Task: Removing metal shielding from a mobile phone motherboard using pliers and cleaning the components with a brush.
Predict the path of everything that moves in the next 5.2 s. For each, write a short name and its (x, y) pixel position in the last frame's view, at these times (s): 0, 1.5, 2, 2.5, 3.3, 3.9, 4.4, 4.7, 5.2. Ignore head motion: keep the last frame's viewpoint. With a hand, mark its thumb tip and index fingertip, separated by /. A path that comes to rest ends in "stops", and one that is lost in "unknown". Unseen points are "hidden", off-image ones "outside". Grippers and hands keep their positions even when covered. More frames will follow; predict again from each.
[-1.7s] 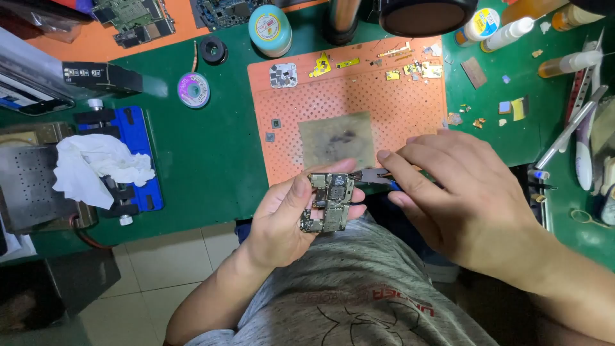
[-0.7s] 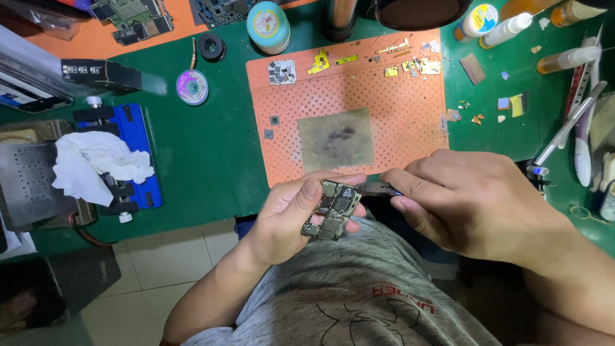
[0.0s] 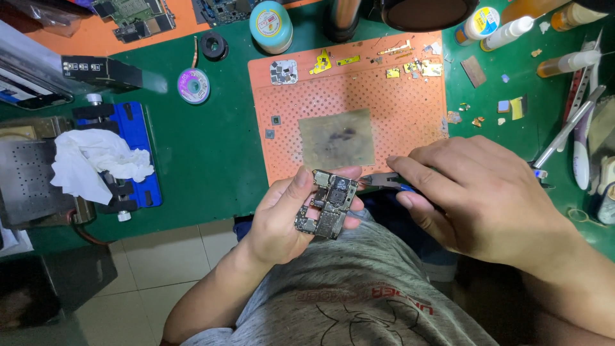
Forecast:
phone motherboard: (327, 204) (336, 219) (339, 200) (329, 191) (332, 198) (330, 191) (334, 199) (331, 192) (354, 205)
blue-handled cutting pliers: (396, 183) (398, 200) (399, 191) (394, 186) (388, 187) (448, 142) (580, 112) (546, 106) (519, 99)
left hand: (306, 171)/(354, 174) (326, 193)/(367, 193) (319, 212)/(357, 177) (341, 201)/(351, 187) (344, 204)/(359, 185) (336, 195)/(353, 184) (295, 191)/(354, 171) (311, 193)/(339, 154) (321, 204)/(335, 169)
right hand: (402, 197)/(394, 164) (404, 210)/(394, 190) (403, 201)/(399, 179) (393, 202)/(394, 161) (387, 197)/(402, 175) (439, 142)/(457, 132) (538, 122)/(529, 82) (544, 117)/(574, 73) (527, 110)/(514, 80)

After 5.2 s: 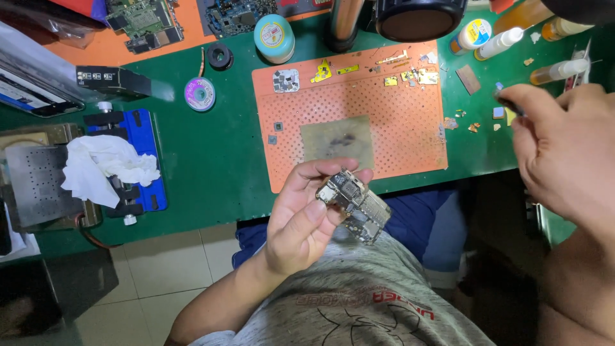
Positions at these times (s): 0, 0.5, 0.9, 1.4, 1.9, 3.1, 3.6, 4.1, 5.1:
phone motherboard: (354, 206) (372, 204) (371, 208) (371, 210) (370, 210) (362, 199) (365, 209) (350, 213) (341, 213)
blue-handled cutting pliers: (512, 106) (427, 170) (395, 195) (392, 198) (390, 196) (410, 175) (390, 191) hidden hidden
left hand: (323, 205)/(335, 172) (350, 234)/(347, 166) (354, 242)/(354, 174) (356, 242)/(356, 177) (355, 244)/(356, 179) (341, 213)/(342, 156) (343, 227)/(346, 162) (320, 207)/(339, 169) (310, 198)/(337, 184)
right hand: (520, 116)/(507, 88) (434, 193)/(430, 144) (394, 210)/(397, 171) (392, 209)/(398, 179) (384, 212)/(398, 177) (409, 182)/(420, 161) (389, 203)/(398, 174) (516, 124)/(515, 94) (552, 124)/(536, 85)

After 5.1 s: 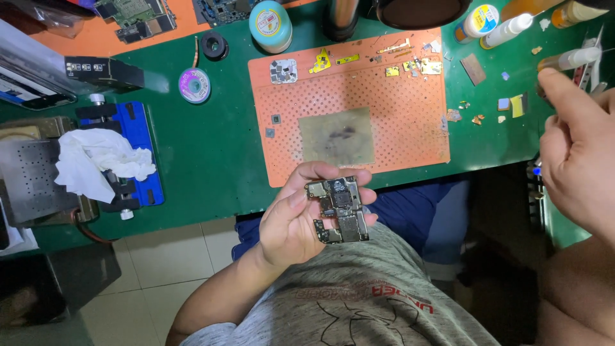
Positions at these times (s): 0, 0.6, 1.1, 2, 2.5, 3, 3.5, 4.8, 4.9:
phone motherboard: (338, 209) (333, 200) (357, 206) (371, 205) (372, 206) (375, 209) stops
blue-handled cutting pliers: hidden (559, 106) (404, 186) (544, 108) (413, 182) (398, 199) (400, 199) (407, 197) (407, 198)
left hand: (307, 193)/(334, 178) (296, 186)/(344, 157) (330, 224)/(340, 150) (340, 231)/(340, 163) (347, 234)/(339, 155) (350, 239)/(341, 157) (353, 240)/(343, 156) (350, 234)/(333, 149) (350, 233)/(332, 147)
right hand: (560, 115)/(544, 73) (553, 121)/(560, 91) (407, 204)/(406, 165) (558, 121)/(538, 85) (420, 200)/(414, 156) (399, 214)/(400, 177) (402, 213)/(402, 175) (410, 208)/(414, 173) (409, 213)/(414, 175)

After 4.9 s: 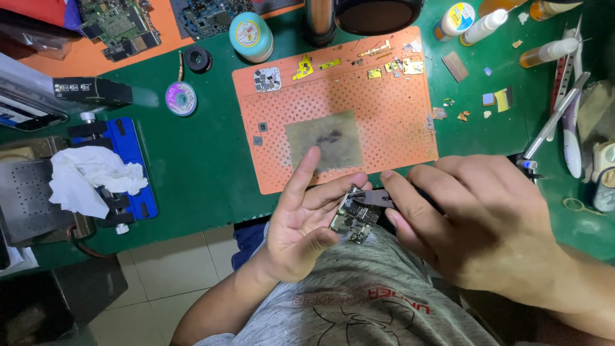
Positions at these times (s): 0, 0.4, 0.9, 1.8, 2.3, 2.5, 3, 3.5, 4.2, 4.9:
blue-handled cutting pliers: (386, 199) (383, 200) (382, 202) (379, 208) (407, 196) (403, 195) (393, 198) (373, 197) (372, 196) (369, 193)
left hand: (330, 237)/(311, 152) (327, 235)/(313, 152) (327, 236)/(316, 156) (328, 244)/(319, 162) (320, 226)/(304, 141) (320, 225)/(304, 142) (314, 233)/(297, 137) (323, 238)/(290, 137) (326, 239)/(289, 140) (331, 233)/(297, 140)
right hand: (389, 214)/(391, 176) (389, 214)/(391, 178) (389, 215)/(391, 182) (386, 223)/(392, 192) (420, 209)/(419, 176) (410, 208)/(412, 177) (398, 209)/(396, 179) (372, 210)/(373, 180) (374, 208)/(372, 183) (371, 201)/(379, 185)

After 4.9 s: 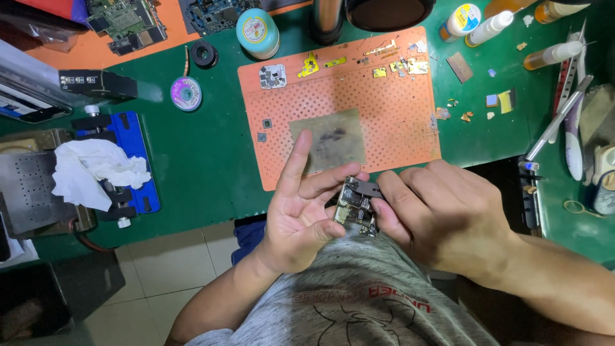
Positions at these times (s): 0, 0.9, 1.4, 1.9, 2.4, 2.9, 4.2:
phone motherboard: (357, 207) (357, 207) (357, 203) (354, 206) (319, 170) (324, 150) (318, 153)
blue-handled cutting pliers: (375, 191) (375, 191) (388, 186) (554, 113) (554, 133) (556, 139) (576, 160)
left hand: (337, 229)/(304, 137) (336, 230)/(299, 140) (335, 225)/(286, 137) (315, 212)/(289, 131) (309, 156)/(320, 132) (329, 174)/(332, 109) (545, 168)/(536, 164)
right hand: (377, 199)/(386, 184) (375, 200)/(380, 175) (394, 196)/(396, 175) (511, 120)/(495, 96) (539, 139)/(547, 114) (519, 154)/(509, 109) (552, 171)/(562, 140)

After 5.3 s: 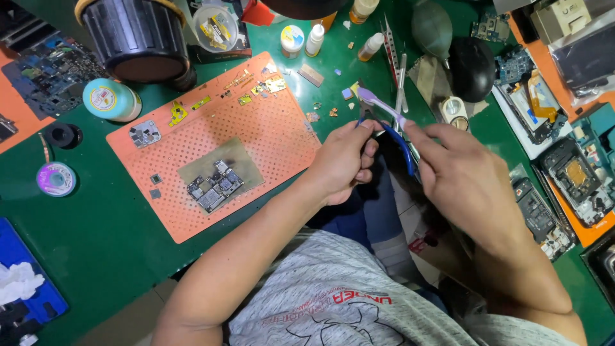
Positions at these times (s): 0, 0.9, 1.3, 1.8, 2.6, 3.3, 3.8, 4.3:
phone motherboard: (215, 186) (215, 186) (215, 186) (215, 186) (222, 191) (224, 189) stops
blue-handled cutting pliers: (384, 133) (431, 114) (394, 109) (370, 134) stops
purple and white toothbrush: (396, 117) (444, 95) (469, 94) (409, 124) (319, 168) (327, 166) (357, 161) (363, 158)
left hand: (369, 121)/(379, 129) (413, 108)/(431, 115) (337, 207)/(336, 166) (205, 217)/(165, 191) (208, 211)/(153, 191) (211, 206)/(160, 190) (215, 202)/(166, 190) (216, 204)/(162, 187)
right hand: (424, 160)/(406, 126) (454, 124)/(466, 100) (440, 95)/(442, 89) unknown

